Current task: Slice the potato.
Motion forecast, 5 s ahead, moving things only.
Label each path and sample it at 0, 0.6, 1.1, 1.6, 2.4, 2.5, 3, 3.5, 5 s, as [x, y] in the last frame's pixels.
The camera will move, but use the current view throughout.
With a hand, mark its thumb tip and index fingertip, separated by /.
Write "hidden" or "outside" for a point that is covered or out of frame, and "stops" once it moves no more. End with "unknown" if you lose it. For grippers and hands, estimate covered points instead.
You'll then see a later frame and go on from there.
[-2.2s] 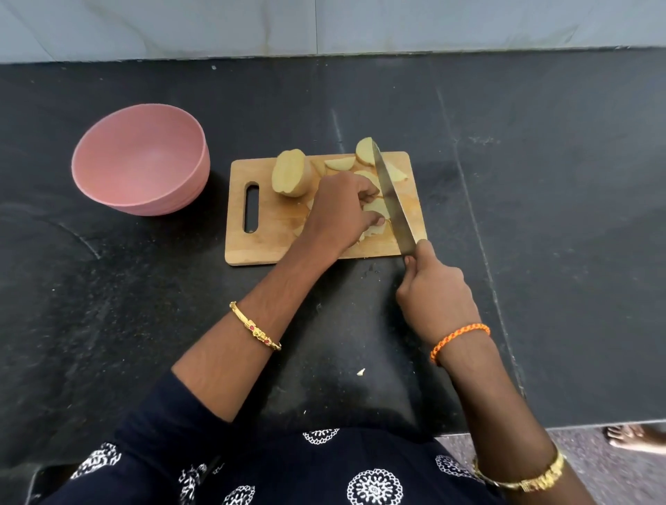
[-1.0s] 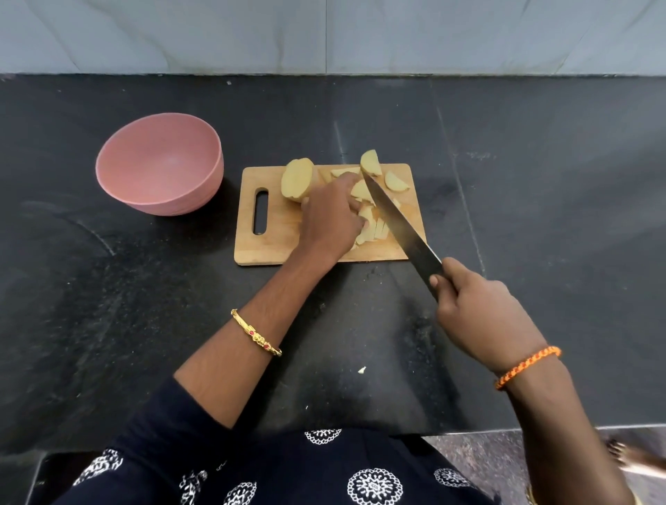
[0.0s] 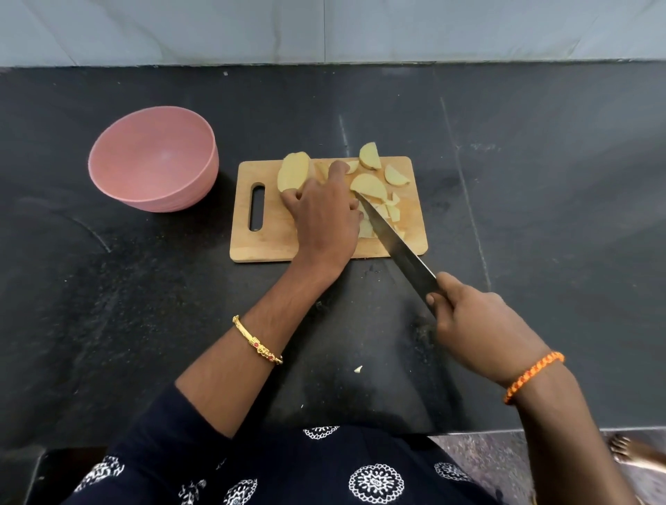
large kitchen knife: [403, 255] [434, 255] [450, 247] [401, 272] [390, 237] [387, 236] [386, 228] [391, 218] [418, 225]
thin half-moon potato slice: hidden [315, 214] [315, 214] [315, 214] [315, 214] [315, 214] [310, 212] hidden [373, 211]
pile of chopped potato pieces: [373, 221] [373, 221] [373, 221] [334, 239] [324, 241] stops
left hand: [357, 197]/[345, 156] [309, 192]/[312, 186] [272, 180]/[279, 183] [275, 183]/[276, 178] [333, 255]/[295, 257] [330, 253]/[297, 251] [315, 220]/[317, 206] [322, 201]/[311, 199] [361, 192]/[358, 198]
right hand: [426, 288]/[428, 301] [452, 291]/[457, 306] [472, 285]/[476, 297] [431, 315]/[436, 325] [412, 284]/[420, 302] [409, 283]/[417, 300] [407, 271]/[410, 284] [410, 262]/[417, 282] [421, 269]/[432, 293]

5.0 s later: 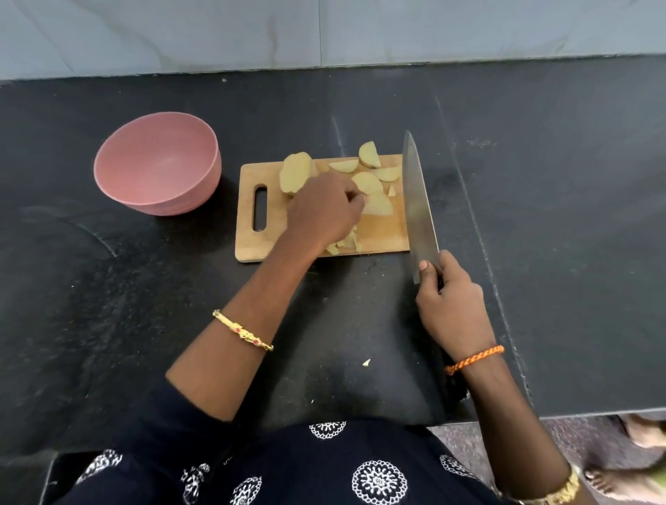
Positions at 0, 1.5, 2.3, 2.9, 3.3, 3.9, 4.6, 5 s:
large kitchen knife: [420, 219] [411, 235] [407, 252] [390, 231] [402, 230] [400, 253] [403, 272] [433, 230]
thin half-moon potato slice: [377, 205] [378, 217] [372, 218] [370, 220] [373, 223] hidden hidden hidden
pile of chopped potato pieces: [343, 242] [343, 242] hidden hidden hidden hidden [355, 230] [346, 223]
left hand: [363, 189]/[360, 196] [377, 216]/[373, 196] [374, 218]/[367, 219] [367, 211]/[360, 181] [366, 208]/[363, 177] [361, 204]/[355, 172] [331, 190]/[345, 179] [359, 176]/[376, 164]
right hand: [425, 262]/[437, 284] [431, 281]/[441, 301] [428, 296]/[436, 307] [406, 269]/[407, 267] [423, 278]/[428, 291] [424, 289]/[429, 299] [424, 313]/[433, 327] [452, 276]/[462, 292]

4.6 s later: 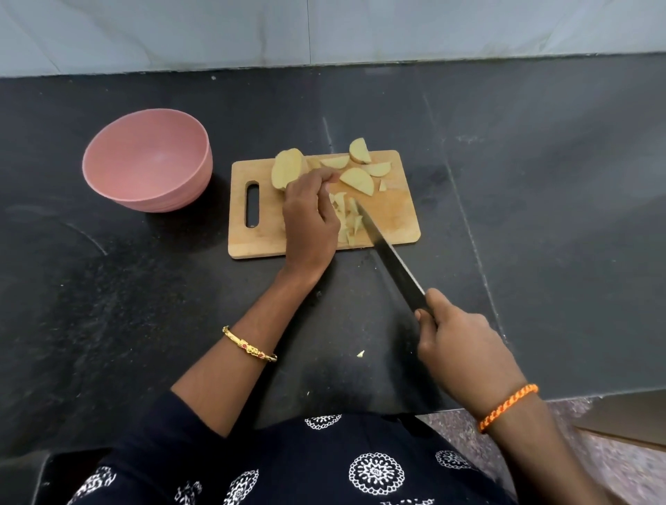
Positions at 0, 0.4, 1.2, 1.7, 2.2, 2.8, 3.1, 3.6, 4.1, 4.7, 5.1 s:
large kitchen knife: [394, 263] [423, 222] [426, 210] [434, 206] [455, 218] [446, 216] [430, 217] [402, 211] [417, 216] [396, 202] [405, 232]
wide half-moon potato slice: [358, 181] [363, 181] [370, 127] [379, 141] [381, 188] [392, 183] [386, 192] [382, 195] [381, 198] stops
thick half-moon potato slice: [359, 151] [359, 151] [359, 151] [365, 150] [383, 201] hidden hidden hidden hidden hidden hidden
pile of chopped potato pieces: [347, 219] [297, 224] stops
left hand: [323, 185]/[336, 174] [350, 171]/[366, 160] [366, 124]/[358, 129] [379, 141]/[370, 135] [387, 180]/[380, 173] [396, 193]/[376, 187] [378, 195]/[370, 178] [383, 201]/[371, 188] [377, 198]/[371, 184] [379, 193]/[369, 181] [377, 194]/[364, 182]
right hand: [416, 303]/[425, 316] [442, 266]/[452, 281] [437, 250]/[444, 271] [440, 245]/[448, 265] [451, 255]/[455, 272] [443, 253]/[440, 262] [440, 261]/[454, 283] [413, 253]/[415, 259] [429, 260]/[436, 275] [408, 243]/[413, 254] [422, 269]/[425, 278]

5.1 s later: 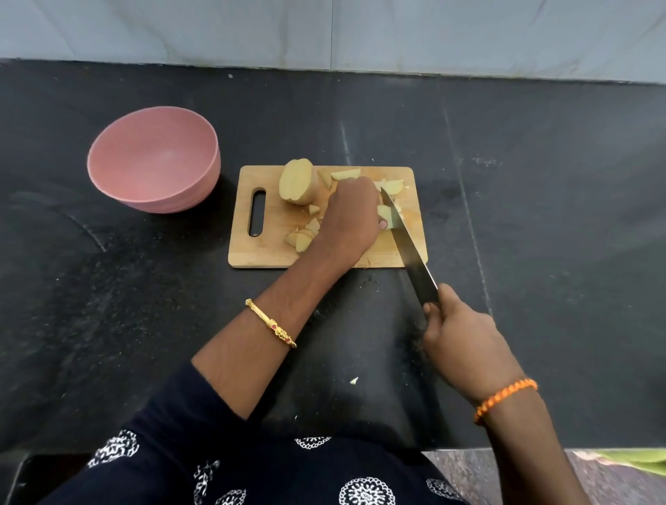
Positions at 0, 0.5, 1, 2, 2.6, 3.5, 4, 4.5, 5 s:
large kitchen knife: [411, 257] [399, 224] [404, 245] [402, 237] [389, 238] [394, 237] [402, 231] [389, 237] [391, 247]
wide half-moon potato slice: [385, 216] [381, 215] [381, 215] [375, 216] [372, 219] [369, 221] [373, 218] [368, 215] [364, 217]
left hand: [386, 213]/[374, 198] [381, 208]/[372, 193] [381, 208]/[372, 194] [373, 208]/[361, 175] [373, 210]/[359, 166] [366, 219]/[356, 173] [370, 215]/[376, 194] [363, 202]/[360, 203] [359, 208]/[366, 208]
right hand: [425, 299]/[428, 308] [410, 272]/[413, 281] [420, 292]/[424, 305] [415, 288]/[424, 303] [403, 278]/[404, 281] [409, 286]/[408, 299] [414, 279]/[417, 298] [400, 285]/[402, 300] [406, 286]/[404, 285]

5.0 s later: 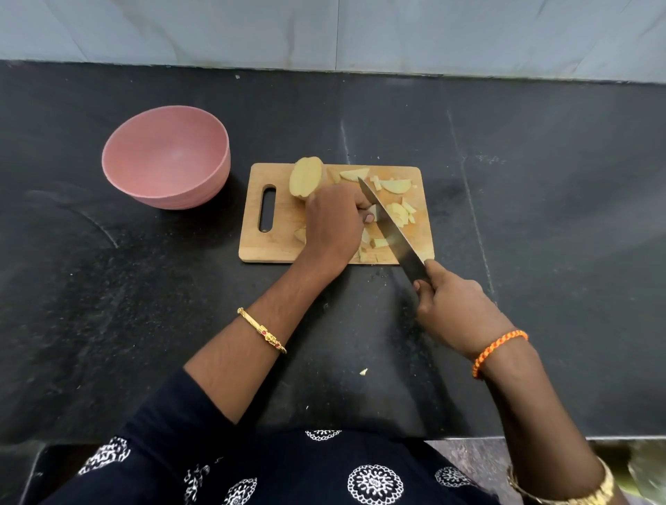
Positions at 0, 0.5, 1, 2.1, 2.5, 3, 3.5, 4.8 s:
large kitchen knife: [399, 242] [440, 238] [402, 241] [434, 221] [438, 220] [433, 220] [431, 226] [407, 222]
small potato slice: [396, 185] [396, 185] [384, 182] [377, 189] [391, 183] [389, 183] [399, 203] hidden
pile of chopped potato pieces: [303, 234] [303, 234] [359, 228] [362, 239] stops
left hand: [367, 205]/[373, 205] [341, 194]/[359, 185] [317, 183]/[329, 170] [393, 183]/[385, 171] [406, 185]/[394, 164] [390, 178]/[385, 170] [397, 200]/[396, 192] [383, 197]/[385, 157]
right hand: [414, 279]/[411, 279] [453, 283]/[452, 294] [418, 285]/[417, 286] [440, 268]/[447, 291] [443, 267]/[457, 293] [440, 268]/[450, 290] [436, 273]/[438, 292] [415, 264]/[416, 269]

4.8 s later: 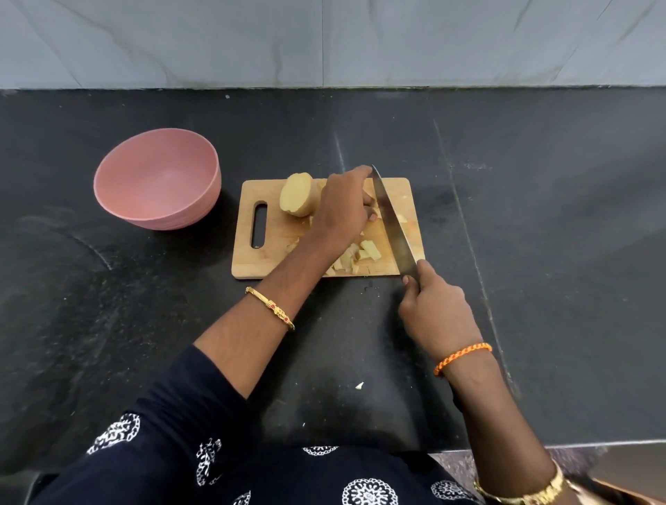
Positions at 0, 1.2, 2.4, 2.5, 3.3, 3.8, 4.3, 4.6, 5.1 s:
large kitchen knife: [396, 233] [404, 251] [401, 242] [420, 226] [404, 226] [408, 219] [395, 243] [399, 238] [427, 241]
pile of chopped potato pieces: [350, 256] [350, 256] [350, 256] [350, 256] [333, 241] stops
left hand: [373, 209]/[372, 170] [371, 203]/[371, 194] [360, 201]/[356, 164] [359, 198]/[361, 172] [308, 178]/[293, 165] [329, 184]/[330, 179] [332, 190]/[330, 181] [338, 201]/[330, 186] [388, 197]/[392, 198]
right hand: [406, 274]/[408, 280] [418, 289]/[414, 295] [418, 280]/[416, 284] [435, 270]/[439, 281] [426, 258]/[426, 268] [426, 259]/[430, 269] [422, 271]/[415, 272] [423, 276]/[420, 281] [437, 281]/[438, 290]

